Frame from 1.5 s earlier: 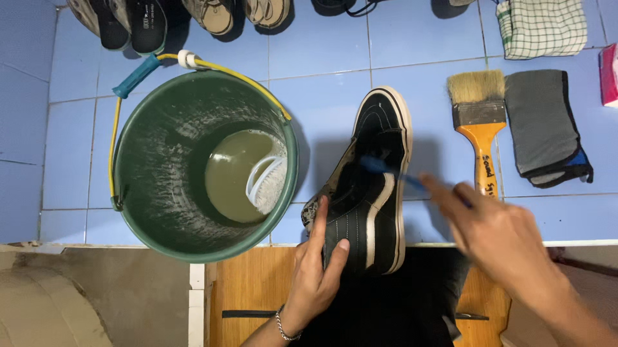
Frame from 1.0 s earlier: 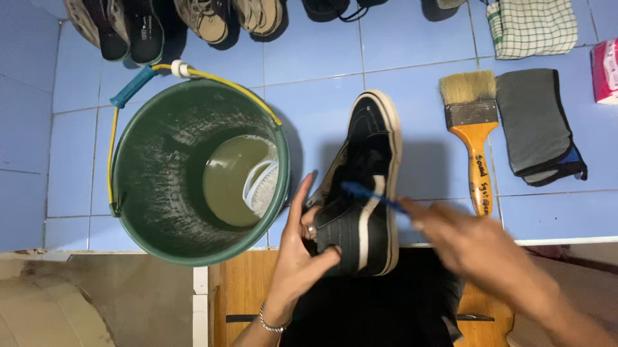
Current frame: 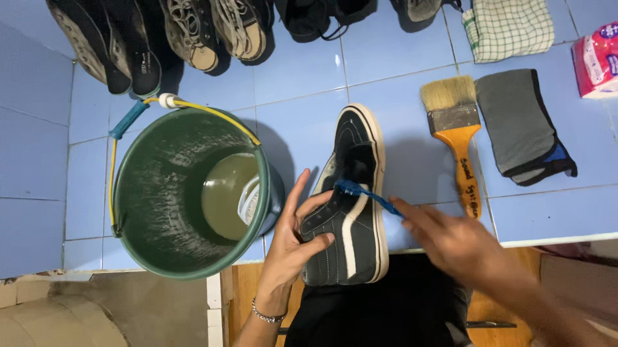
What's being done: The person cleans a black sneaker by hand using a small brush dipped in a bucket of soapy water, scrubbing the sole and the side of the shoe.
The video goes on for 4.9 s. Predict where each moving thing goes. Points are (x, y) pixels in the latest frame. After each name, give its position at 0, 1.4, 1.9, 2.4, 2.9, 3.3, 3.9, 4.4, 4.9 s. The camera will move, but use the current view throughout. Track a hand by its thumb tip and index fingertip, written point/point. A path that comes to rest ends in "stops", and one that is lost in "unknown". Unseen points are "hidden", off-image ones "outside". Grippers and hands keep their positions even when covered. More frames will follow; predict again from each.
blue toothbrush: (381, 200) (379, 185) (383, 186) (371, 221) (393, 172) (390, 174) (403, 161) (396, 187) (382, 186)
left hand: (332, 234)/(307, 171) (335, 231)/(316, 168) (334, 237)/(311, 167) (333, 234)/(316, 169) (335, 237)/(317, 168) (332, 236)/(319, 172) stops
right hand: (410, 232)/(395, 200) (405, 210)/(405, 190) (408, 209)/(410, 195) (402, 236)/(400, 223) (418, 191)/(421, 178) (420, 204)/(420, 190) (426, 177)/(439, 177) (420, 208)/(418, 196) (411, 201)/(420, 203)

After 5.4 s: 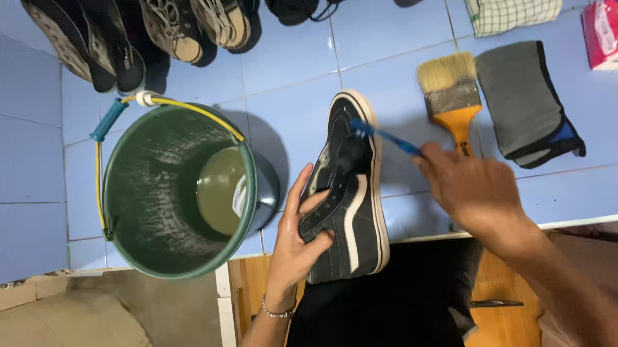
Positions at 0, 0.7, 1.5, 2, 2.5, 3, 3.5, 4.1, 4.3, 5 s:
blue toothbrush: (396, 141) (377, 173) (382, 178) (366, 214) (389, 169) (383, 179) (385, 182) (389, 176) (409, 139) (377, 179)
right hand: (418, 163)/(433, 160) (399, 194)/(419, 194) (411, 204)/(417, 199) (388, 229)/(413, 225) (414, 191)/(430, 190) (414, 197)/(427, 201) (410, 202)/(425, 200) (414, 198)/(425, 199) (429, 160)/(450, 166) (405, 206)/(411, 197)

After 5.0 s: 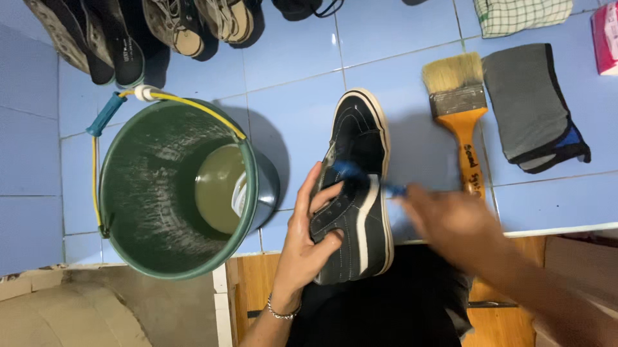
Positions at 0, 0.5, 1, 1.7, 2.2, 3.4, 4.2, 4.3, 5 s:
blue toothbrush: (379, 181) (390, 178) (375, 210) (388, 189) (373, 217) (385, 203) (407, 176) (413, 168) (388, 178)
right hand: (406, 208)/(413, 199) (415, 196)/(432, 193) (397, 226)/(428, 216) (416, 205)/(426, 203) (401, 230)/(413, 213) (437, 221)/(429, 210) (437, 192)/(443, 181) (435, 185)/(451, 181) (408, 206)/(425, 194)

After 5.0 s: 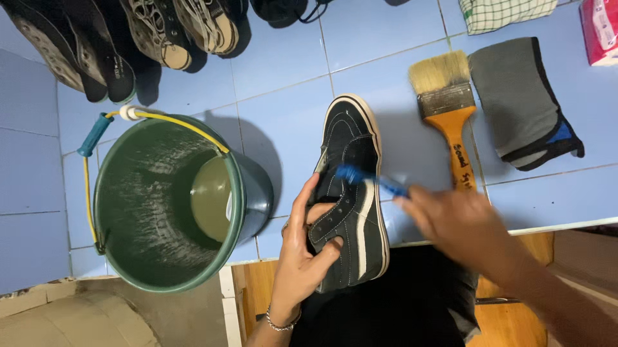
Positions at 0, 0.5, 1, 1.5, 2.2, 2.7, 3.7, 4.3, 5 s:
black high-top sneaker with white stripe: (350, 198) (352, 198) (363, 193) (351, 220) (351, 220) (351, 220) (351, 220) (351, 220) (358, 199)
blue toothbrush: (381, 182) (396, 174) (455, 134) (348, 135) (189, 182) (240, 190) (221, 199) (214, 220) (395, 159)
green bucket with yellow handle: (174, 200) (174, 200) (174, 200) (174, 200) (183, 210) (202, 208) (187, 213) stops
left hand: (336, 241)/(316, 177) (344, 243)/(318, 177) (392, 249)/(375, 211) outside/(242, 344) (212, 298)/(227, 285) (246, 295)/(248, 289) (218, 299)/(241, 291) (238, 307)/(238, 296) (435, 321)/(413, 228)
right hand: (402, 209)/(419, 197) (410, 199)/(431, 199) (470, 175)/(467, 171) (382, 168)/(381, 151) (237, 176)/(200, 170) (275, 176)/(248, 185) (257, 196)/(257, 189) (244, 209)/(229, 192) (452, 175)/(435, 156)

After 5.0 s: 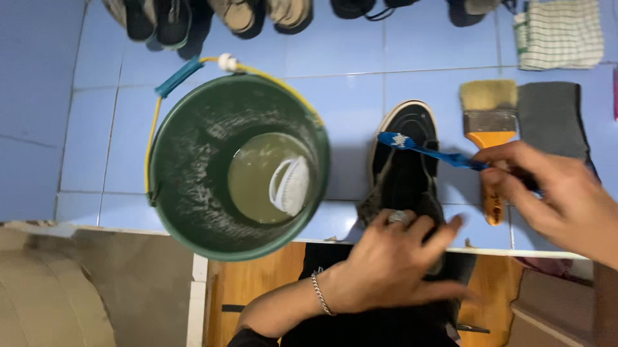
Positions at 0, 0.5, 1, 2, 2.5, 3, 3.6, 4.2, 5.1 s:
black high-top sneaker with white stripe: (406, 183) (387, 187) (386, 187) stops
blue toothbrush: (439, 155) (438, 184) (399, 215) (410, 195) (419, 175) (423, 170) (426, 167) (425, 172) (388, 231)
left hand: (474, 301)/(460, 216) (380, 230)/(377, 233) (367, 229)/(329, 174) (354, 227)/(322, 176) (360, 227)/(329, 177) (355, 225)/(328, 176) (359, 227)/(334, 178) stops
right hand: (494, 177)/(479, 159) (468, 206)/(460, 197) (440, 240)/(424, 216) (460, 230)/(432, 200) (464, 202)/(441, 178) (470, 208)/(448, 176) (454, 210)/(448, 170) (453, 206)/(443, 175) (413, 263)/(411, 239)

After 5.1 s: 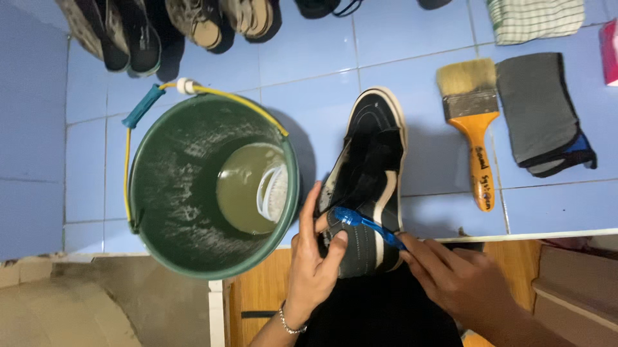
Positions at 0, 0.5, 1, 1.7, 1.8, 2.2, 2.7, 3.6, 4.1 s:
blue toothbrush: (379, 229) (386, 212) (399, 194) (397, 196) (376, 223) (394, 200) (381, 216) (420, 145) (413, 161)
left hand: (340, 234)/(314, 184) (341, 231)/(316, 182) (335, 232)/(314, 181) (339, 232)/(318, 178) (337, 226)/(318, 177) (335, 232)/(315, 178) (338, 231)/(320, 181) (344, 235)/(331, 189) (341, 234)/(330, 187)
right hand: (407, 259)/(402, 236) (417, 245)/(407, 221) (425, 215)/(419, 200) (429, 214)/(424, 205) (401, 236)/(404, 226) (419, 212)/(428, 209) (404, 222)/(411, 213) (442, 173)/(447, 160) (439, 186)/(436, 167)

